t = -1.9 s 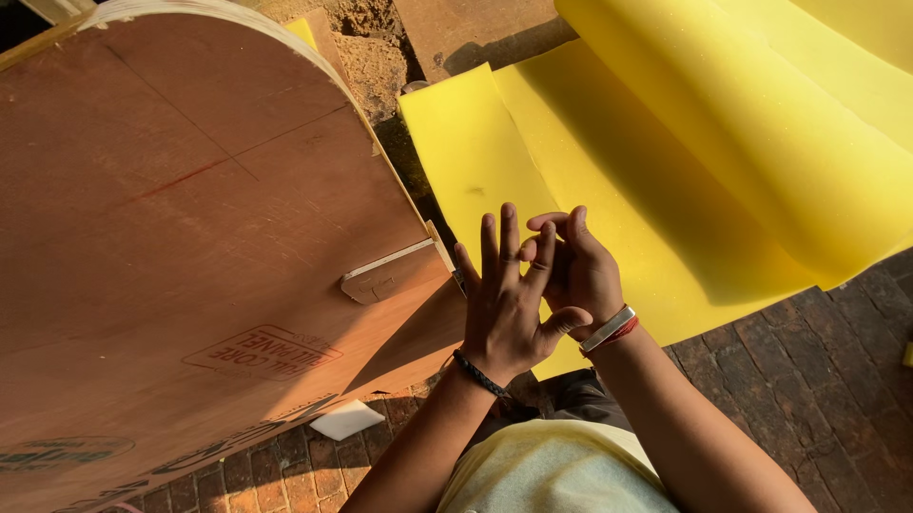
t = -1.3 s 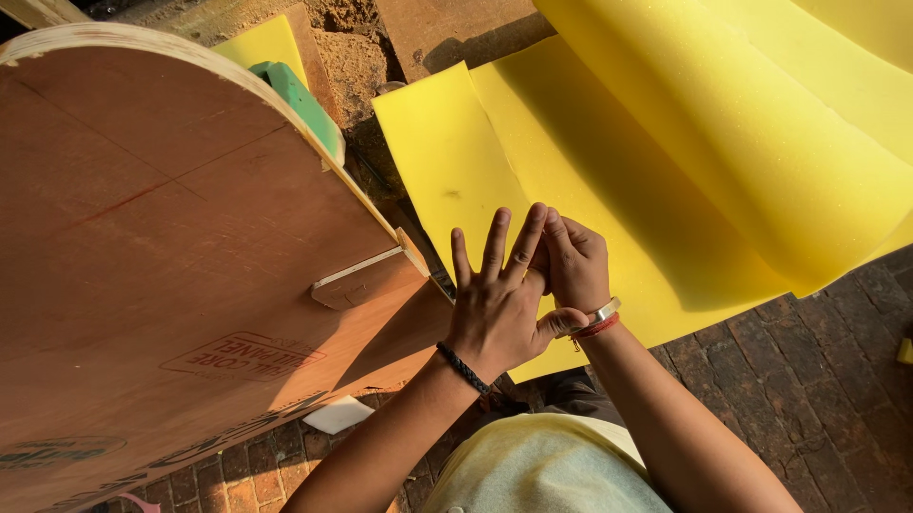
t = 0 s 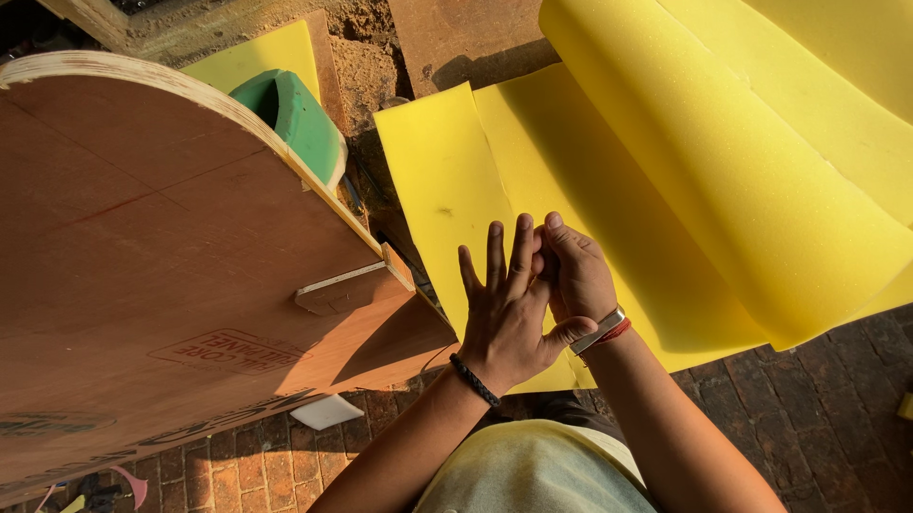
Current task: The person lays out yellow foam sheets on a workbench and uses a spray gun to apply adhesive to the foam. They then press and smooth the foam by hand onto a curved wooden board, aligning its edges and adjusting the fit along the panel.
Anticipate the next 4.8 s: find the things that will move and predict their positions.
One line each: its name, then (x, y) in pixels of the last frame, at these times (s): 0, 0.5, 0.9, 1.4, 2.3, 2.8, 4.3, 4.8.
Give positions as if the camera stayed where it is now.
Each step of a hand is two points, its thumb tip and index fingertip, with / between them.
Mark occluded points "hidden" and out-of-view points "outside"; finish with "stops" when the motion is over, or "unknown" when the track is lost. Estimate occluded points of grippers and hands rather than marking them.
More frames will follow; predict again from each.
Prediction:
left hand: (592, 330)/(548, 242) (588, 342)/(550, 239) (600, 355)/(566, 277) (606, 370)/(587, 285) (564, 344)/(550, 281) (562, 348)/(544, 306) (479, 302)/(443, 278) (554, 285)/(527, 242)
right hand: (559, 216)/(532, 245) (581, 233)/(537, 238) (569, 246)/(551, 265) (606, 226)/(574, 273) (548, 243)/(524, 257) (578, 214)/(532, 266) (561, 249)/(559, 281) (510, 225)/(536, 179)

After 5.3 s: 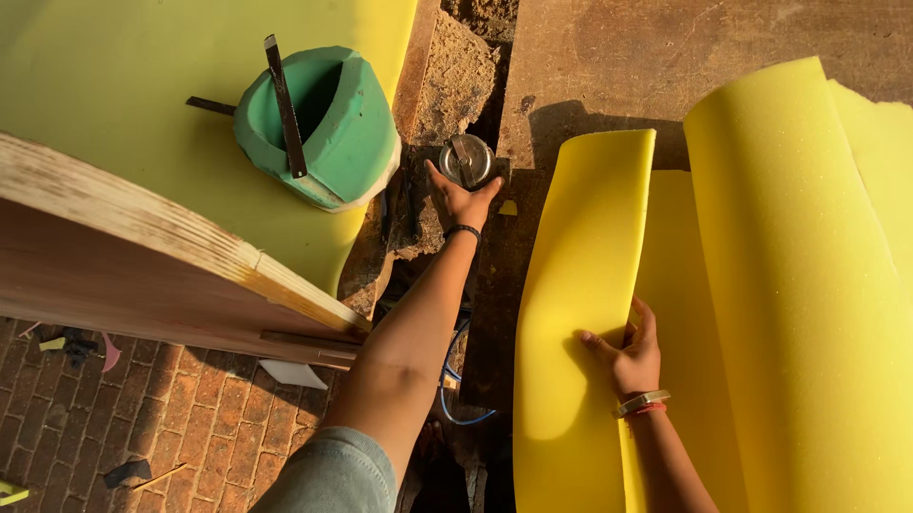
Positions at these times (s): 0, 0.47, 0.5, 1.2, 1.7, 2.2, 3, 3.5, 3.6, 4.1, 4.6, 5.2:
large yellow foam sheet: (735, 306) (728, 287) (728, 284) (728, 323) (731, 342) stops
metal spray gun: (465, 161) (477, 152) (474, 145) outside outside hidden hidden outside outside outside outside hidden
blue air hose: (448, 392) (448, 392) (448, 392) (448, 392) (448, 392) outside outside outside outside outside outside outside
left hand: (496, 179)/(420, 151) (494, 172)/(440, 102) (491, 171)/(438, 99) outside/(236, 388) outside unknown
right hand: (583, 333)/(624, 298) (582, 324)/(620, 291) (583, 324)/(621, 291) (567, 314)/(587, 307) outside outside outside outside outside outside outside outside

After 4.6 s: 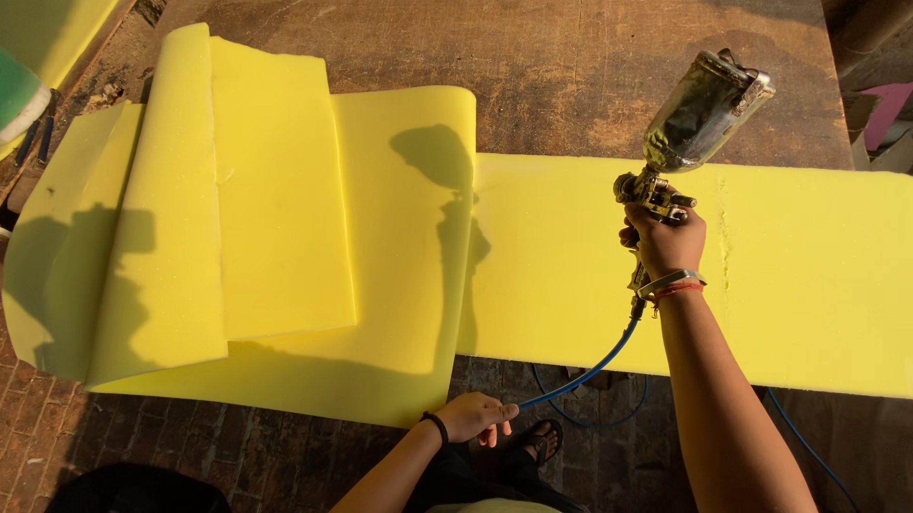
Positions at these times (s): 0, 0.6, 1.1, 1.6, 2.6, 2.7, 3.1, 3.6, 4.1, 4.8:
metal spray gun: (678, 160) outside outside outside outside outside (777, 461) (611, 335) (679, 300) (833, 322)
blue air hose: (571, 385) (749, 406) (909, 431) outside outside outside outside outside outside outside
left hand: (517, 409)/(502, 434) (628, 405)/(599, 421) (731, 403)/(707, 423) (754, 443)/(732, 451) (607, 493)/(600, 487) (582, 494)/(578, 488) (473, 505)/(475, 496) (396, 460)/(401, 447) (475, 430)/(474, 416) (528, 436)/(523, 426)
right hand: (630, 204)/(634, 195) (877, 233)/(881, 233) outside outside outside outside (706, 485)/(720, 468) (558, 387)/(568, 362) (631, 356)/(645, 322) (747, 368)/(769, 340)

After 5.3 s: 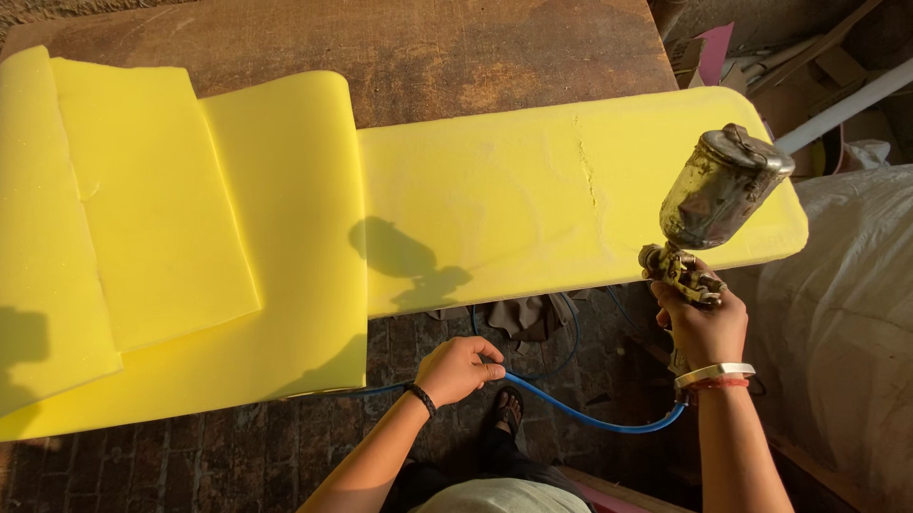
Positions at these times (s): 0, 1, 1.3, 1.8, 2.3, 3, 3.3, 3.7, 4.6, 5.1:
metal spray gun: (703, 231) (890, 205) (850, 235) outside outside (874, 244) (740, 205) (557, 198) (550, 170) (636, 242)
blue air hose: (578, 415) (675, 389) (680, 413) (709, 351) (713, 391) (684, 415) (605, 397) (479, 400) (455, 392) (544, 439)
left hand: (504, 375)/(499, 369) (598, 356)/(588, 351) (604, 364)/(595, 359) (625, 338)/(616, 340) (636, 360)/(625, 359) (603, 380)/(593, 371) (530, 370)/(521, 359) (400, 386)/(397, 367) (375, 383)/(372, 374) (469, 394)/(468, 377)
right hand: (657, 283)/(673, 257) (819, 248)/(842, 227) (794, 275)/(803, 257) (873, 195)/(896, 176) (887, 258)/(899, 241) (811, 291)/(832, 273) (690, 254)/(696, 238) (530, 257)/(538, 232) (512, 230)/(534, 201) (606, 296)/(616, 270)

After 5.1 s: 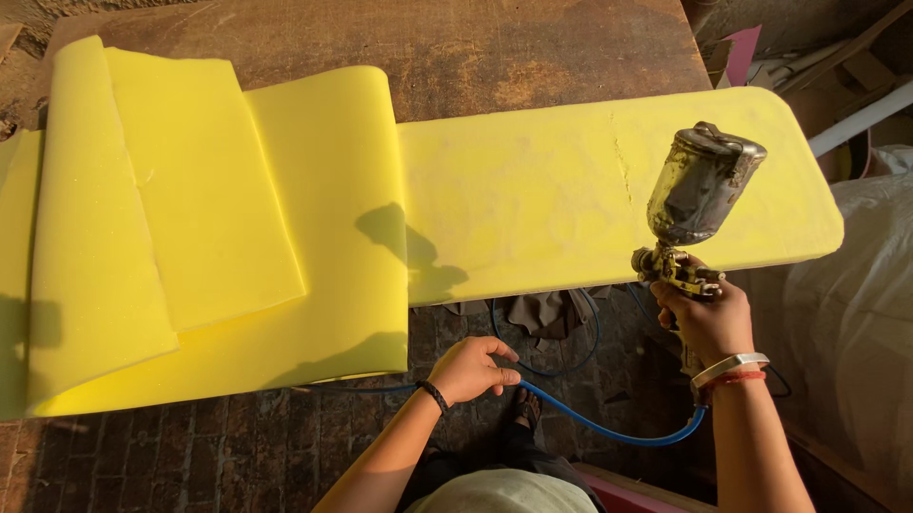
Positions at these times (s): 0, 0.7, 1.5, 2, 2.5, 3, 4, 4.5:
metal spray gun: (689, 231) (787, 242) outside outside (792, 273) (611, 260) (46, 206) outside
blue air hose: (592, 425) (662, 424) (721, 403) (746, 401) (675, 464) (560, 467) (148, 445) outside
left hand: (516, 380)/(512, 364) (591, 361)/(581, 348) (642, 359)/(631, 353) (660, 365)/(648, 361) (592, 404)/(586, 388) (481, 428)/(475, 407) (56, 479)/(75, 485) outside
right hand: (658, 284)/(666, 259) (747, 285)/(759, 257) (868, 260)/(888, 237) outside (750, 322)/(751, 294) (588, 315)/(591, 287) (59, 278)/(62, 230) outside

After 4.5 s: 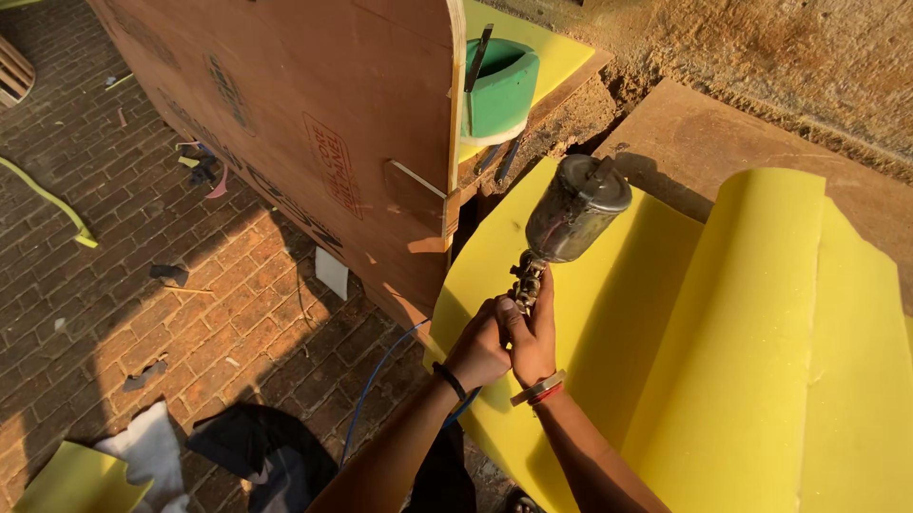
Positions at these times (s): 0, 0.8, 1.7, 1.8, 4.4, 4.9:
large yellow foam sheet: (706, 349) (660, 321) (676, 310) (676, 310) outside outside
metal spray gun: (559, 242) (542, 169) (579, 179) (578, 175) hidden hidden
blue air hose: (371, 378) (462, 257) hidden hidden hidden hidden
left hand: (515, 330)/(514, 308) (508, 230)/(521, 214) (554, 213)/(551, 207) (554, 210)/(550, 197) outside outside
right hand: (507, 300)/(544, 258) (579, 231)/(595, 211) (580, 272)/(588, 248) (586, 297)/(595, 276) unknown

